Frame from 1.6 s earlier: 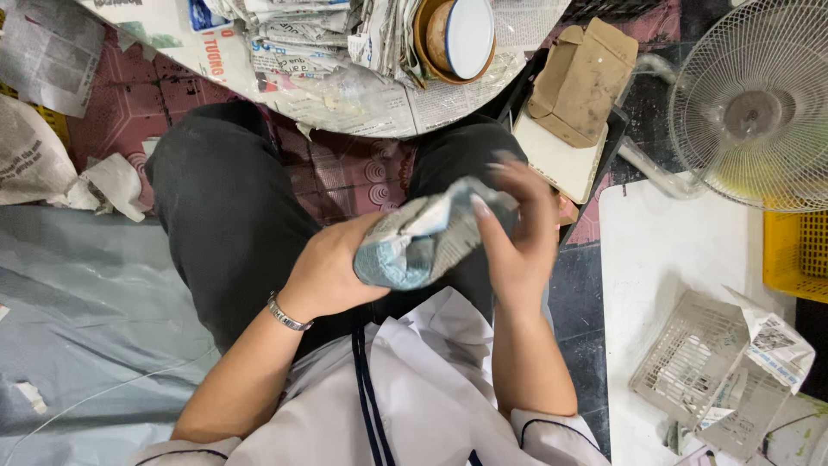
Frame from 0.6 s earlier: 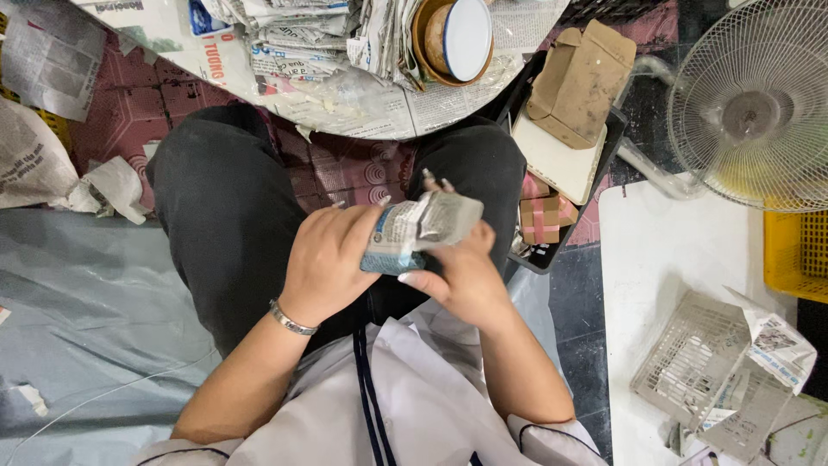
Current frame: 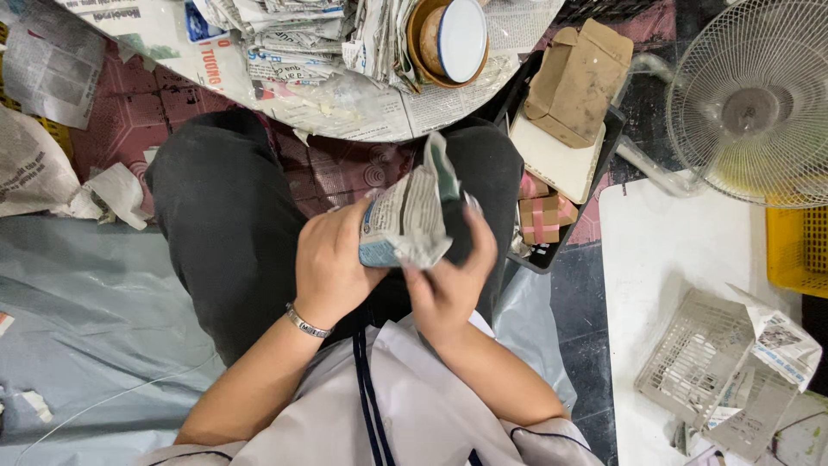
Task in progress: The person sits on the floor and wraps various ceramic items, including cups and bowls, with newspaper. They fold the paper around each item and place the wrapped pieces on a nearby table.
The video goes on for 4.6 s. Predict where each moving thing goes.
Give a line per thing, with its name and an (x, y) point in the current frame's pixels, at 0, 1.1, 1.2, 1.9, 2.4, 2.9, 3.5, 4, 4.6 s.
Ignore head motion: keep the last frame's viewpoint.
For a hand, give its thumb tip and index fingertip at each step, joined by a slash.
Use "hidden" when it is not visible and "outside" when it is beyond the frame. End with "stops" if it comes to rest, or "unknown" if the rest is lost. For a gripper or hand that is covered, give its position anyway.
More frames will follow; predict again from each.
blue ribbed ceramic cup: hidden hidden hidden hidden hidden (384, 216) (362, 272) (265, 189) outside
newspaper sheet with blue panel: (408, 217) (383, 206) (392, 198) (453, 201) (484, 195) (392, 216) (507, 296) (702, 270) (473, 246)
left hand: (391, 256)/(368, 199) (379, 242)/(373, 196) (395, 254)/(372, 192) (386, 263)/(387, 234) (345, 258)/(338, 230) (381, 271)/(360, 207) (324, 249)/(361, 223) (281, 192)/(241, 156) outside
right hand: (402, 263)/(413, 245) (408, 229)/(421, 184) (408, 236)/(427, 183) (492, 211)/(455, 173) (516, 208)/(495, 170) (440, 230)/(423, 217) (649, 272)/(616, 255) (635, 221)/(590, 201) (534, 225)/(524, 215)

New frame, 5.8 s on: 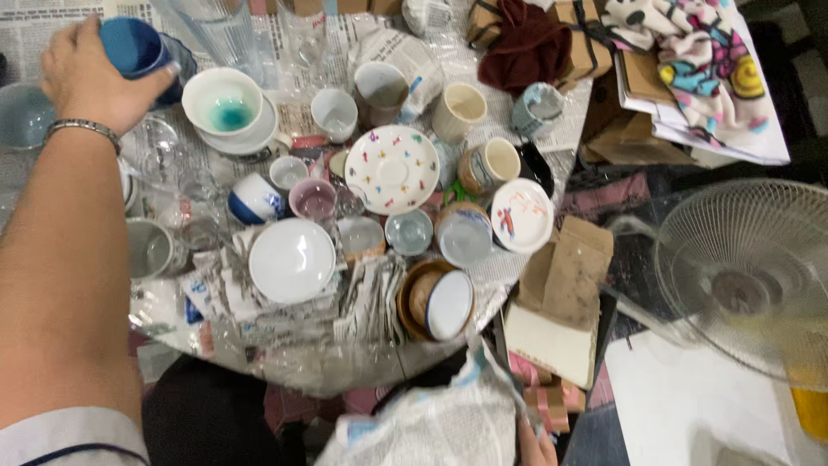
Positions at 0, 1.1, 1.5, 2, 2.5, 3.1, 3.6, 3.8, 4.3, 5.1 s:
newspaper sheet with blue panel: (433, 425) outside outside outside (409, 457) (405, 455) (397, 434) (403, 428) (404, 430) outside
left hand: (164, 81)/(89, 19) outside outside outside outside/(361, 465) outside/(349, 464) outside outside outside/(455, 430) outside
right hand: (521, 421)/(514, 403) outside outside outside (492, 451)/(490, 439) (503, 414)/(487, 413) (489, 417)/(480, 408) (493, 410)/(482, 402) (488, 406)/(493, 388) outside

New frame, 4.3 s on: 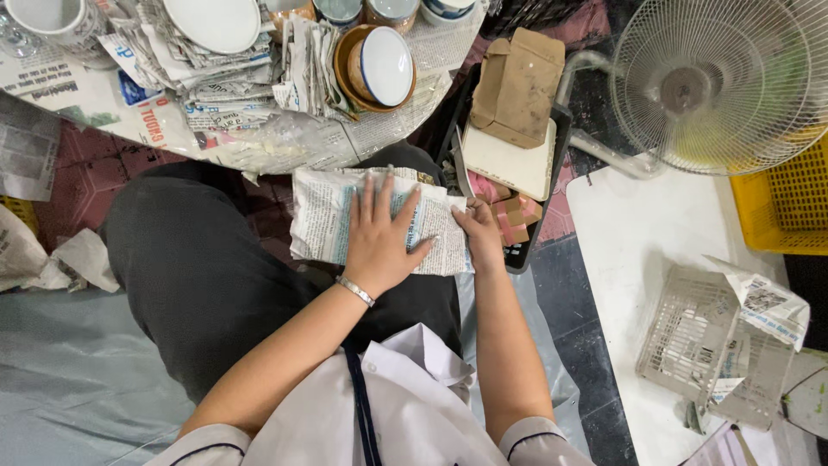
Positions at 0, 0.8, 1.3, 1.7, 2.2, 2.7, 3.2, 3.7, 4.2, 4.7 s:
newspaper sheet with blue panel: (378, 220) (411, 242) (414, 256) (424, 237) (408, 235) (412, 241) (409, 267) (407, 252) (401, 256) (414, 246)
left hand: (431, 243)/(418, 189) (415, 272)/(430, 232) (406, 298)/(422, 237) (396, 310)/(390, 287) (376, 253)/(366, 230) (363, 286)/(405, 268) (367, 296)/(399, 288) (369, 244)/(370, 245) (392, 266)/(359, 250) (417, 314)/(419, 297)
right hand: (456, 211)/(461, 199) (501, 296)/(514, 275) (449, 283)/(429, 275) (443, 258)/(445, 249) (425, 231)/(449, 215) (458, 264)/(433, 246) (447, 286)/(435, 278) (450, 247)/(449, 245) (430, 251)/(454, 241) (432, 278)/(429, 268)

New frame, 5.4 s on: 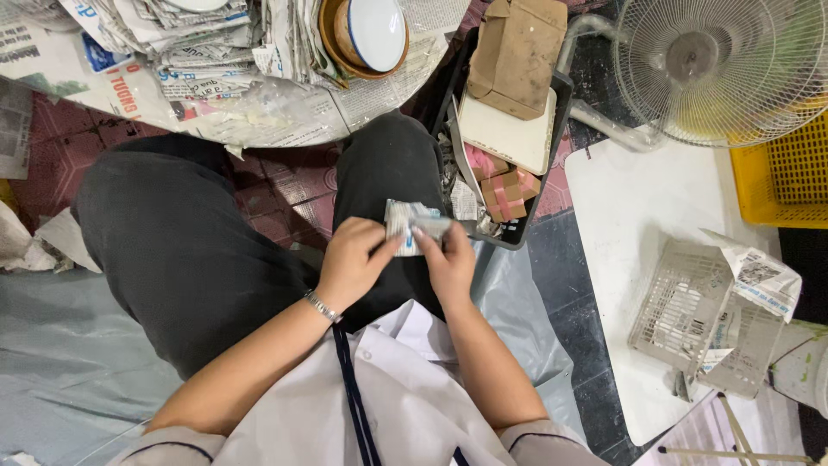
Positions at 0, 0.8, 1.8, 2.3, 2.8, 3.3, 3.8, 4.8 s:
newspaper sheet with blue panel: (414, 228) (419, 232) (359, 143) (321, 31) (338, 31) (307, 25) (310, 16) (317, 13)
nested brown bowls with white interior: (364, 35) (364, 35) (364, 35) (364, 35) (385, 43) (389, 47) (380, 44) (388, 39)
left hand: (403, 243)/(390, 236) (403, 253)/(391, 236) (344, 158)/(340, 148) (317, 57)/(321, 48) (333, 58)/(324, 40) (311, 54)/(261, 13) (334, 65)/outside (348, 45)/outside
right hand: (417, 238)/(431, 227) (432, 231)/(442, 227) (384, 155)/(383, 149) (407, 56)/(443, 33) (409, 69)/(410, 65) (411, 71)/(412, 66) (406, 66)/(410, 59) (408, 62)/(416, 61)

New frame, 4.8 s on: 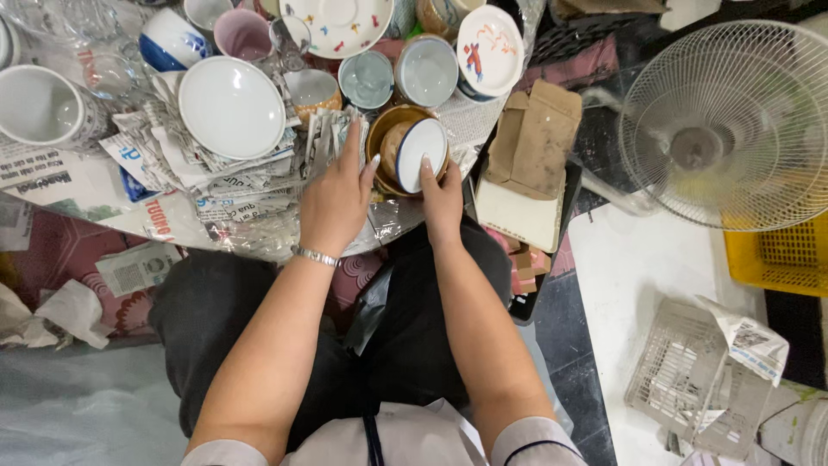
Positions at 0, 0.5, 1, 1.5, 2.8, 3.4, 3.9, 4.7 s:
small crumpled newspaper wrapper: hidden hidden outside outside (430, 16) (234, 168) (231, 157) (240, 152)
left hand: (370, 167)/(350, 121) (404, 210)/(374, 149) (388, 231)/(372, 180) (241, 201)/(223, 174) (237, 176)/(253, 136) (207, 216)/(230, 134) (215, 199)/(220, 123) (204, 189)/(241, 140)
right hand: (427, 164)/(432, 155) (428, 166)/(443, 147) (457, 178)/(476, 160) (490, 136)/(513, 111) (434, 61)/outside (262, 185)/(274, 147) (272, 165)/(278, 153) (263, 184)/(262, 151)

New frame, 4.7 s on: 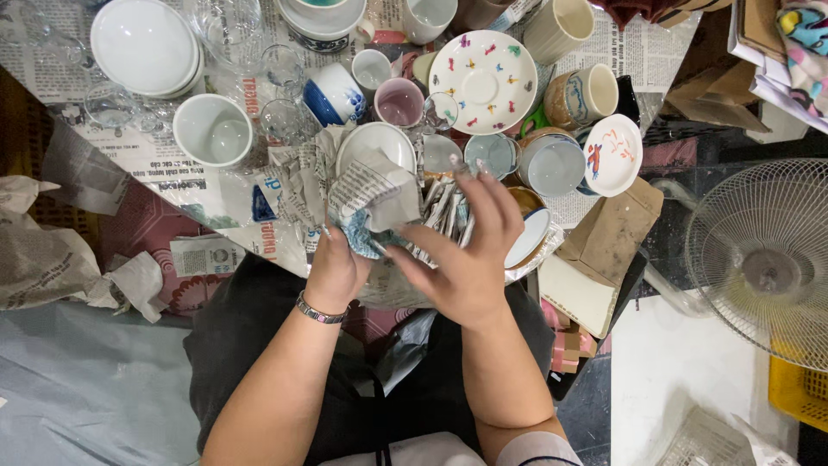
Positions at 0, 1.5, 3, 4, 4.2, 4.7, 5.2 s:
white cup with light blue pattern: hidden hidden hidden (480, 261) (499, 256) (651, 190) (651, 40)
small crumpled newspaper wrapper: (373, 205) (393, 224) (412, 240) (430, 276) (437, 290) (441, 245) (446, 255)
left hand: (328, 231)/(358, 177) (339, 213)/(398, 201) (369, 247)/(340, 203) (415, 292)/(380, 226) (411, 279)/(389, 247) (403, 274)/(388, 248) (416, 276)/(404, 243)
right hand: (392, 245)/(410, 224) (407, 271)/(413, 256) (452, 226)/(458, 217) (490, 226)/(503, 205) (511, 214)/(500, 202) (667, 184)/(666, 166) (660, 55)/(645, 69)

